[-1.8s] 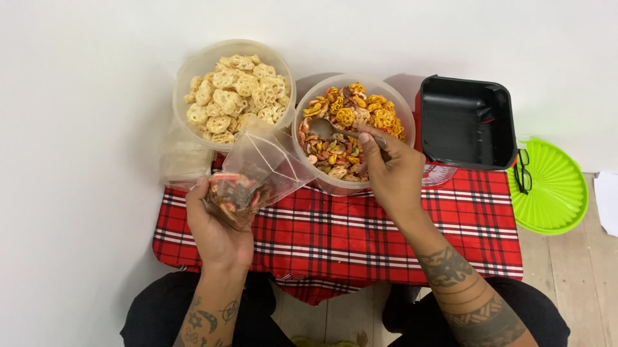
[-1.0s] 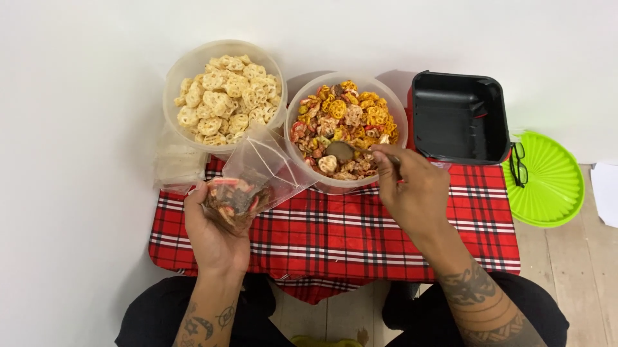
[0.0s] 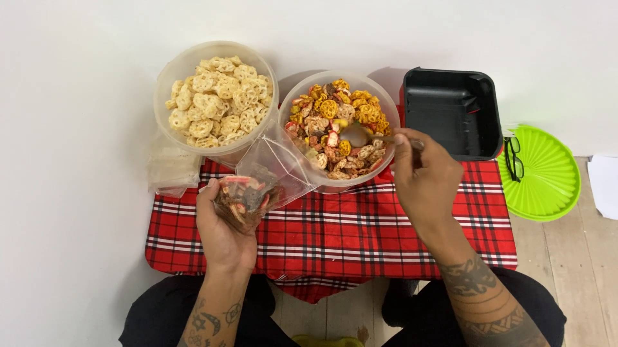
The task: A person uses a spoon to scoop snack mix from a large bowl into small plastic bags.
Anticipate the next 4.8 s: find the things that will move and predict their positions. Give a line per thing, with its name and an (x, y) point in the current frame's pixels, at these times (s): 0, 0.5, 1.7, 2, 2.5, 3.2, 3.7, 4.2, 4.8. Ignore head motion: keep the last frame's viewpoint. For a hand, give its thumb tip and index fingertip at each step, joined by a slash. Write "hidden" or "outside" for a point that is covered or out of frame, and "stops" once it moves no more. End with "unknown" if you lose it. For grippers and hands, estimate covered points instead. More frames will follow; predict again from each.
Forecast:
metal spoon: (379, 138) (386, 139) (408, 156) (353, 187) (347, 201) (347, 202) (351, 195) (343, 197) (379, 134)
small clear plastic bag with snack mix: (259, 185) (260, 185) (302, 186) (315, 194) (304, 194) (313, 197) (307, 193) (305, 193) (264, 183)
left hand: (213, 181)/(226, 186) (214, 180)/(226, 188) (251, 181)/(270, 180) (270, 184)/(286, 188) (267, 181)/(281, 189) (272, 180)/(284, 190) (264, 182)/(278, 188) (259, 180)/(271, 187) (219, 180)/(229, 187)
right hand: (403, 136)/(398, 134) (415, 135)/(409, 131) (447, 137)/(432, 140) (383, 186)/(371, 180) (379, 205)/(369, 206) (374, 210)/(365, 212) (381, 210)/(366, 213) (375, 206)/(364, 205) (397, 147)/(395, 135)

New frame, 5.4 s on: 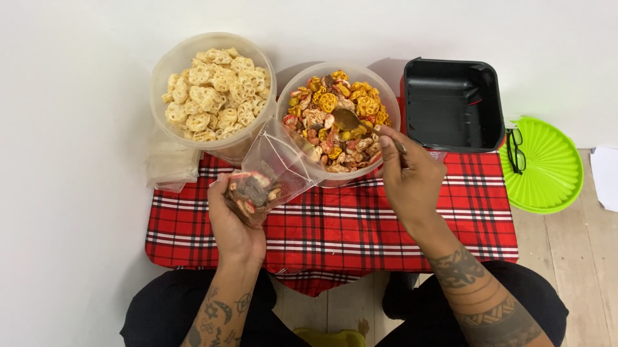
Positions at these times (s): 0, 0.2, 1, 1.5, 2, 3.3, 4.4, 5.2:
metal spoon: (368, 128) (368, 129) (369, 127) (384, 133) (422, 131) (343, 193) (339, 190) (344, 192)
small clear plastic bag with snack mix: (266, 178) (266, 179) (268, 178) (269, 179) (284, 176) (310, 191) (301, 187) (309, 189)
left hand: (224, 176)/(235, 182) (223, 176)/(234, 182) (225, 175)/(235, 184) (227, 175)/(236, 184) (238, 178)/(255, 178) (269, 177)/(282, 187) (260, 174)/(274, 182) (268, 178)/(279, 188)
right hand: (385, 140)/(382, 129) (388, 137)/(384, 127) (399, 128)/(391, 122) (418, 129)/(413, 123) (466, 116)/(452, 116) (364, 198)/(356, 194) (372, 189)/(363, 187) (368, 199)/(363, 195)

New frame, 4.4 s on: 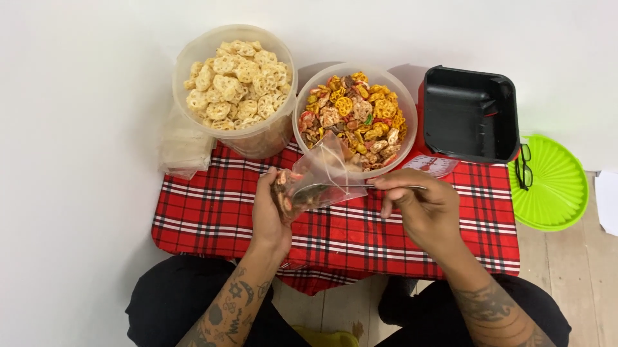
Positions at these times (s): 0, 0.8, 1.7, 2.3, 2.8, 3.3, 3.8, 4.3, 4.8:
metal spoon: (355, 186) (361, 189) (369, 180) (367, 193) (385, 203) (379, 206) (376, 206) (402, 167) (361, 165)
small clear plastic bag with snack mix: (315, 181) (323, 184) (337, 185) (336, 205) (337, 205) (338, 203) (338, 203) (313, 188) (280, 181)
left hand: (276, 165)/(289, 175) (284, 169)/(294, 181) (289, 173)/(301, 181) (355, 231)/(322, 172) (353, 229)/(322, 182) (342, 223)/(320, 169) (341, 223)/(325, 170) (334, 204)/(312, 167) (312, 183)/(276, 156)
right hand: (389, 188)/(379, 185) (385, 196)/(380, 193) (411, 170)/(395, 167) (394, 202)/(383, 193) (417, 224)/(405, 217) (400, 216)/(396, 212) (392, 217)/(385, 213) (467, 176)/(455, 176) (380, 175)/(369, 168)

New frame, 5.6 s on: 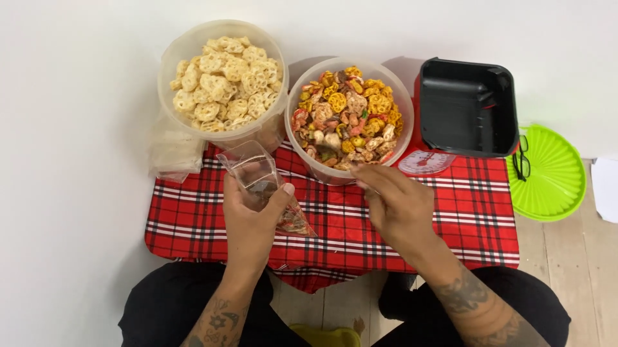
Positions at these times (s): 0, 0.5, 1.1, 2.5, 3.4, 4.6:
metal spoon: (348, 162) (372, 140) (368, 149) (384, 126) (365, 147) (394, 145)
small clear plastic bag with snack mix: (265, 188) (269, 191) (275, 192) (280, 194) (282, 195) (309, 200)
left hand: (295, 189)/(260, 167) (301, 192)/(269, 170) (308, 195)/(275, 171) (311, 202)/(280, 176) (315, 203)/(283, 176) (324, 222)/(300, 188)
right hand: (363, 180)/(354, 178) (395, 151)/(387, 143) (398, 146)/(388, 139) (413, 137)/(403, 131) (384, 154)/(378, 148) (441, 137)/(426, 133)

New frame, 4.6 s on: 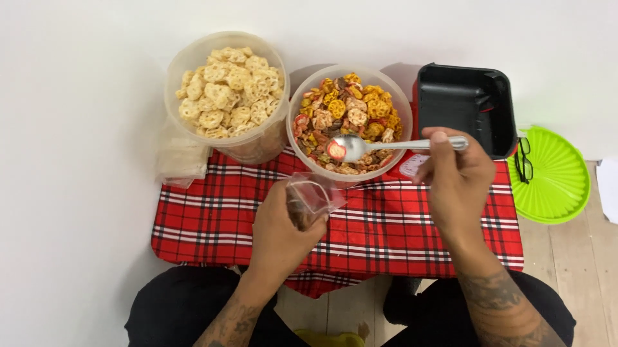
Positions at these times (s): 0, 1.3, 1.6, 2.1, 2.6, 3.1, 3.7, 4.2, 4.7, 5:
metal spoon: (394, 146) (366, 209) (372, 211) (364, 193) (385, 183) (374, 187) (396, 145) (366, 134) (367, 133) (372, 131)
small clear plastic bag with snack mix: (311, 200) (327, 241) (326, 237) (328, 233) (328, 229) (331, 216) (341, 218) (345, 222) (350, 226) (351, 227)
left hand: (325, 222)/(302, 188) (323, 241)/(355, 208) (323, 239)/(356, 207) (335, 234)/(352, 191) (350, 234)/(357, 185) (351, 227)/(349, 184) (346, 239)/(336, 184) (347, 242)/(343, 195) (352, 245)/(351, 196) (354, 248)/(354, 199)
right hand: (440, 137)/(425, 133) (393, 191)/(386, 195) (397, 198)/(392, 198) (379, 176)/(374, 175) (417, 175)/(407, 173) (404, 181)/(393, 180) (424, 151)/(415, 147) (386, 136)/(379, 135) (391, 123)/(384, 122) (393, 127)/(386, 122)

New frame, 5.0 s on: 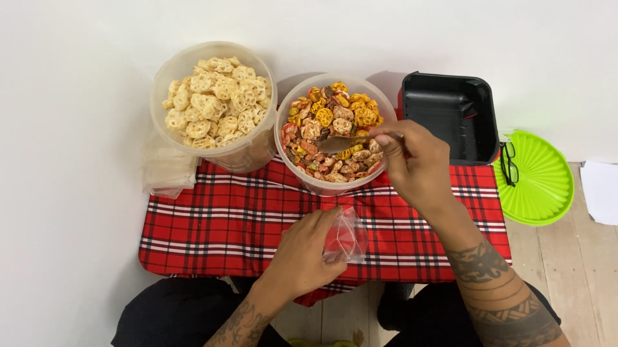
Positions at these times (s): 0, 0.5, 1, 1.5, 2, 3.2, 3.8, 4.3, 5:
metal spoon: (358, 141) (357, 145) (359, 148) (354, 151) (372, 139) (355, 147) (357, 147) (352, 151) (360, 147)
right hand: (379, 137)/(371, 132) (379, 130)/(378, 130) (375, 135)/(372, 137) (372, 143)/(367, 138) (401, 135)/(396, 127) (385, 138)/(377, 139) (377, 148)/(379, 140) (372, 148)/(369, 141) (391, 133)/(382, 134)

